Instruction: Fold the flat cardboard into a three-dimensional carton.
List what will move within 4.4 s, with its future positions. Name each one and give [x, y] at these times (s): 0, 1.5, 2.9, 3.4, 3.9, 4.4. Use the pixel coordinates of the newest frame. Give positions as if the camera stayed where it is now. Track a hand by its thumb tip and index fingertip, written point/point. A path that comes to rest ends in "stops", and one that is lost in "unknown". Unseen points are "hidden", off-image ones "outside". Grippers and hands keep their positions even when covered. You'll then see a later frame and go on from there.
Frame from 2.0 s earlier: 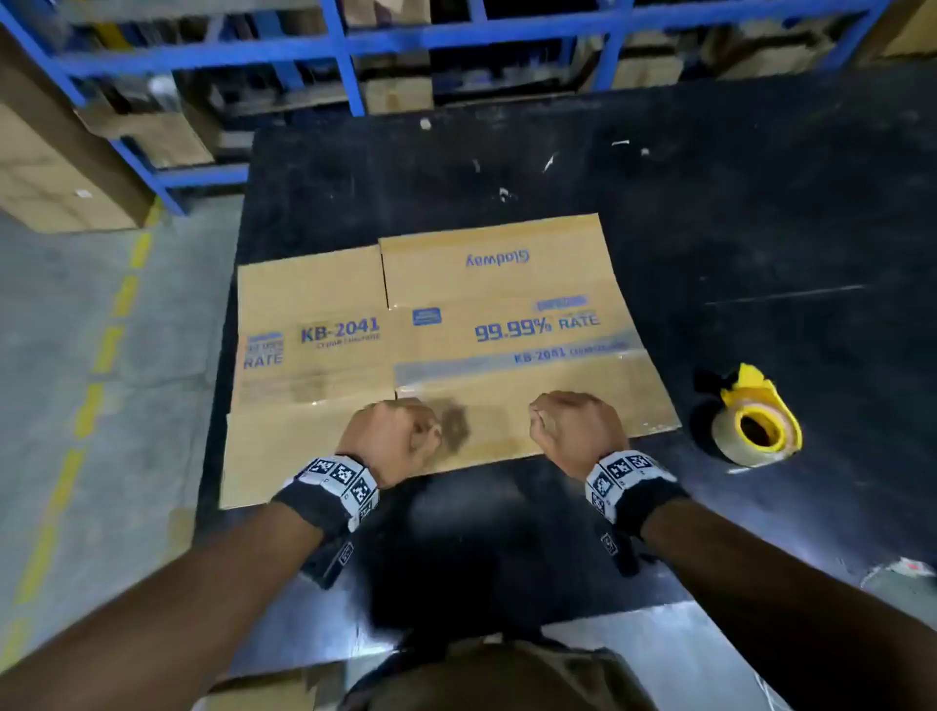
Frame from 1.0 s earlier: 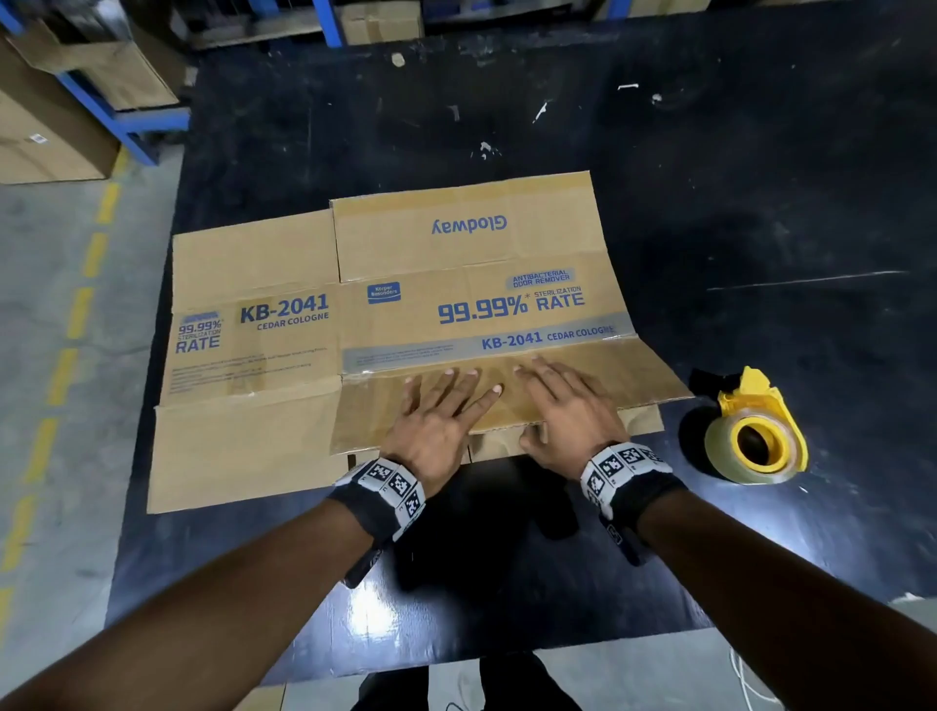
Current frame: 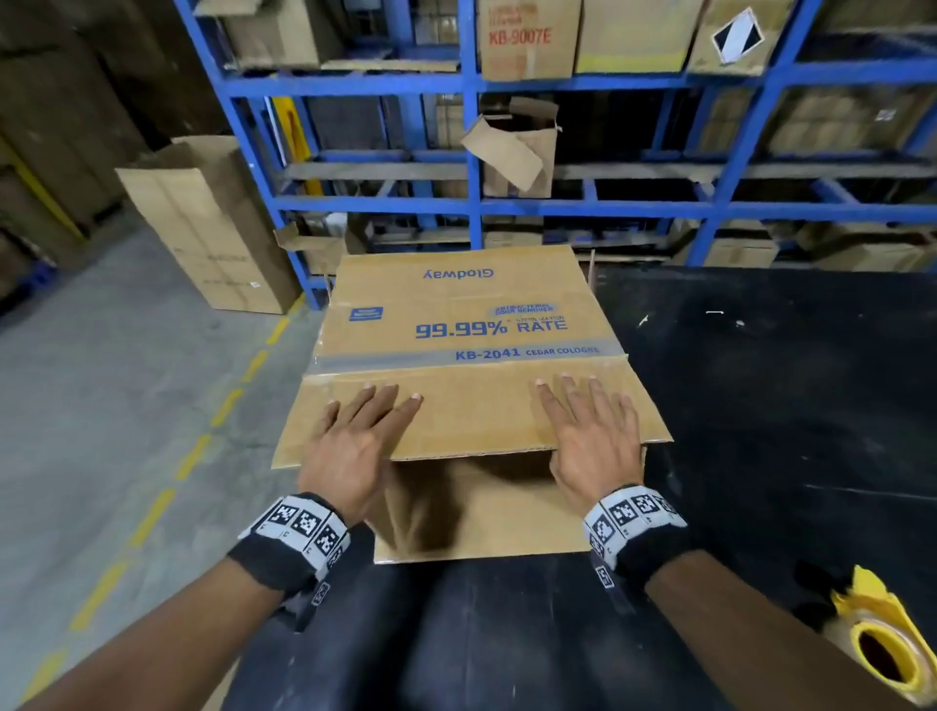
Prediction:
brown cardboard carton with blue print: [471, 374] [499, 396] [505, 386] [501, 378] [497, 291] [489, 368]
left hand: [371, 460]/[414, 395] [348, 430]/[307, 404] [407, 544]/[388, 507] [400, 516]/[381, 492] [353, 348]/[337, 351] [337, 355]/[334, 350]
right hand: [565, 452]/[545, 383] [663, 422]/[739, 413] [584, 556]/[609, 528] [587, 533]/[611, 509] [665, 330]/[696, 345] [625, 363]/[645, 377]

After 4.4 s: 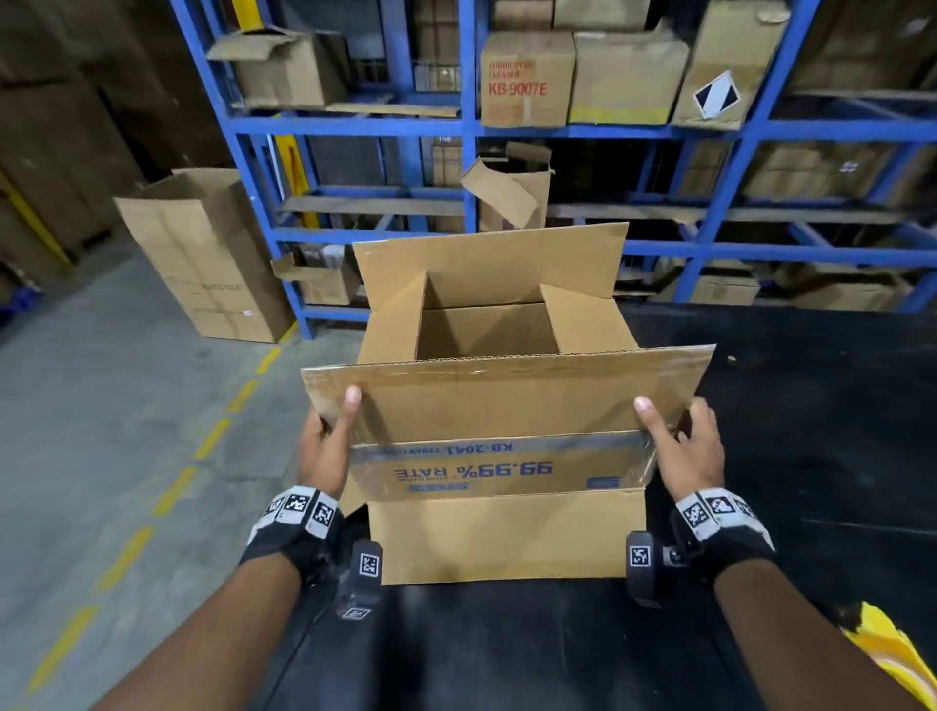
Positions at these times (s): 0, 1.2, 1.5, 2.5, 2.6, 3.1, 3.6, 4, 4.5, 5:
brown cardboard carton with blue print: [504, 403] [512, 454] [515, 454] [515, 409] [512, 407] [513, 452] [515, 442] [510, 432] [511, 407] [504, 510]
left hand: [357, 390]/[349, 384] [372, 424]/[326, 374] [382, 452]/[325, 393] [381, 452]/[322, 393] [376, 452]/[318, 397] [401, 470]/[372, 439] [396, 460]/[360, 394] [409, 442]/[374, 388] [421, 418]/[385, 366] [419, 530]/[387, 471]
right hand: [640, 400]/[658, 413] [668, 437]/[718, 390] [631, 465]/[712, 407] [621, 462]/[711, 394] [620, 464]/[708, 396] [614, 483]/[648, 449] [631, 472]/[681, 407] [616, 448]/[660, 396] [606, 430]/[657, 377] [596, 545]/[644, 490]

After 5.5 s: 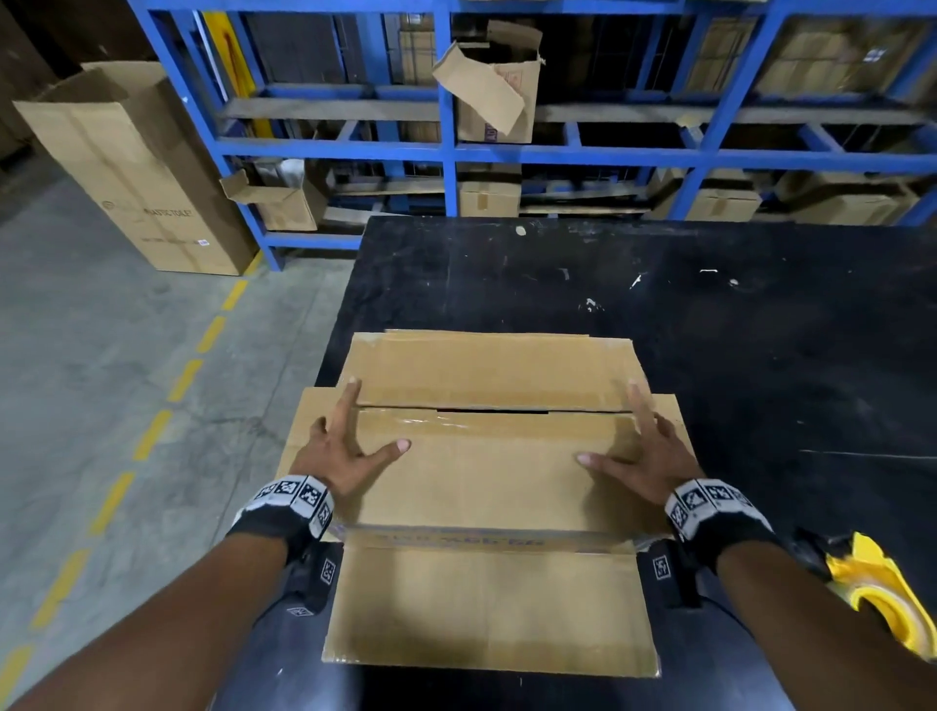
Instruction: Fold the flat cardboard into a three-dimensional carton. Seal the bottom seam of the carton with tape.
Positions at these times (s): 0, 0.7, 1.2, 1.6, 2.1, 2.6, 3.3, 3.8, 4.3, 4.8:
brown cardboard carton with blue print: [490, 466] [506, 498] [500, 487] stops
yellow tape dispenser with clear tape: [883, 595] [883, 595] [883, 595] [891, 601] [888, 558] [744, 421] [360, 418] [377, 414] stops
left hand: [410, 441]/[355, 375] [417, 490]/[367, 423] [675, 524]/[677, 462] [693, 530]/[685, 468] [705, 532]/[682, 458] [611, 390]/[615, 379] [353, 421]/[347, 393] [299, 436]/[292, 420] [315, 443]/[309, 429] [348, 455]/[344, 443]
right hand: [579, 459]/[639, 378] [610, 491]/[656, 431] [703, 493]/[717, 458] [879, 626]/outside [873, 562]/[919, 561] [716, 446]/[735, 384] [408, 456]/[380, 386] [427, 448]/[395, 398] stops

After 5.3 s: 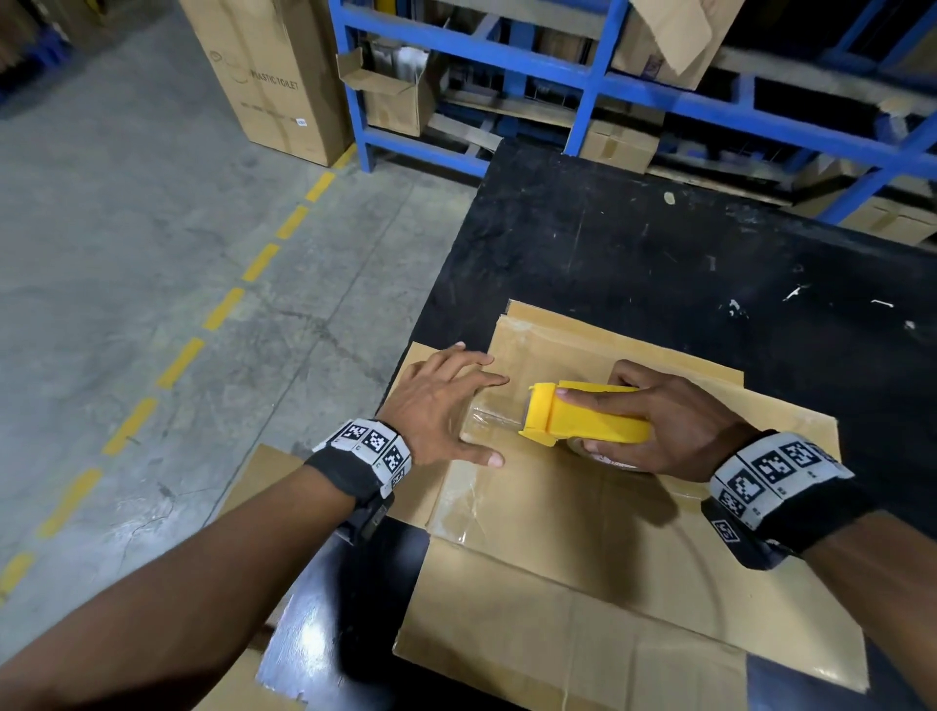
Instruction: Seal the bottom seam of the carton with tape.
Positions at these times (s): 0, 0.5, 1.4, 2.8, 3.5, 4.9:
yellow tape dispenser with clear tape: [586, 416] [766, 469] outside outside outside outside
left hand: [501, 460]/[504, 377] [502, 459]/[501, 375] [672, 528]/[676, 412] [760, 585]/[771, 451] [842, 574]/[809, 481] [867, 394]/[883, 378]
right hand: [592, 448]/[561, 389] [771, 511]/[738, 437] outside/[903, 505] outside/[915, 542] outside outside

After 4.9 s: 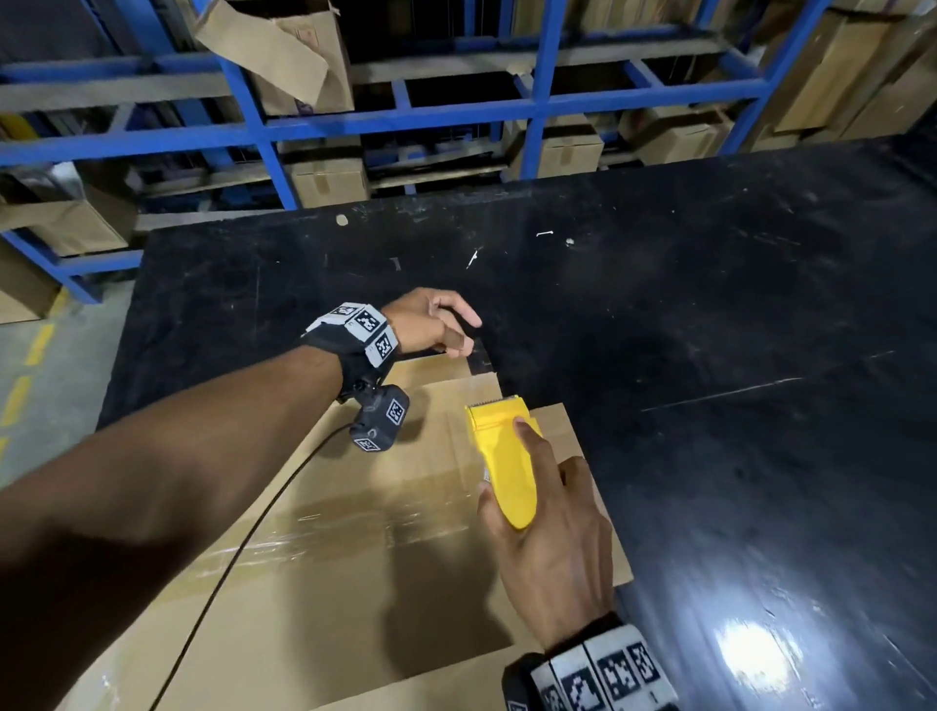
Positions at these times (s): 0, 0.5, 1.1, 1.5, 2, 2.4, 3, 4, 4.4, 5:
yellow tape dispenser with clear tape: [508, 457] [491, 419] [485, 418] [484, 426] [557, 640] outside outside [105, 665] outside outside
left hand: [464, 349]/[472, 328] [470, 356]/[478, 336] [450, 365]/[455, 344] [473, 498]/[450, 392] [475, 519]/[447, 395] [474, 517]/[448, 393] [474, 512]/[451, 391] [96, 531]/[153, 481] outside/[33, 458] [94, 403]/[111, 376]
right hand: [483, 483]/[523, 421] [469, 431]/[503, 383] [466, 429]/[497, 392] [468, 433]/[498, 395] [524, 680]/[552, 585] outside outside outside/[117, 611] outside outside

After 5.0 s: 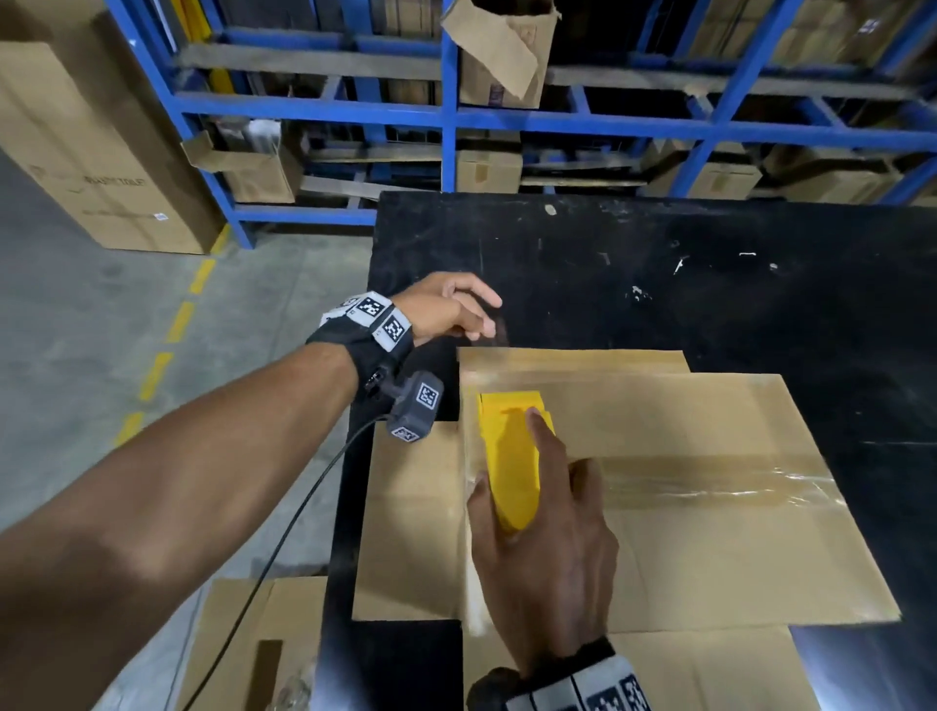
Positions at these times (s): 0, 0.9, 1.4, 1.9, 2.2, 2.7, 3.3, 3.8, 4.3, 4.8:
brown cardboard carton with blue print: [651, 506] [651, 506] [651, 506] [651, 506] [651, 506] [669, 543] [667, 559] [674, 563] [678, 578] [708, 656]
yellow tape dispenser with clear tape: [512, 457] [501, 457] [498, 472] [516, 672] [523, 707] outside outside outside outside outside
left hand: [481, 331]/[493, 312] [485, 365]/[490, 345] [497, 379]/[482, 371] [496, 377]/[471, 368] [492, 384]/[485, 370] [483, 437]/[491, 426] [487, 473]/[496, 425] [487, 475]/[494, 425] [485, 477]/[492, 425] outside/[558, 626]
right hand: [474, 486]/[531, 411] [468, 479]/[511, 420] [472, 494]/[512, 431] outside/[496, 620] outside/[518, 649] outside outside outside outside outside

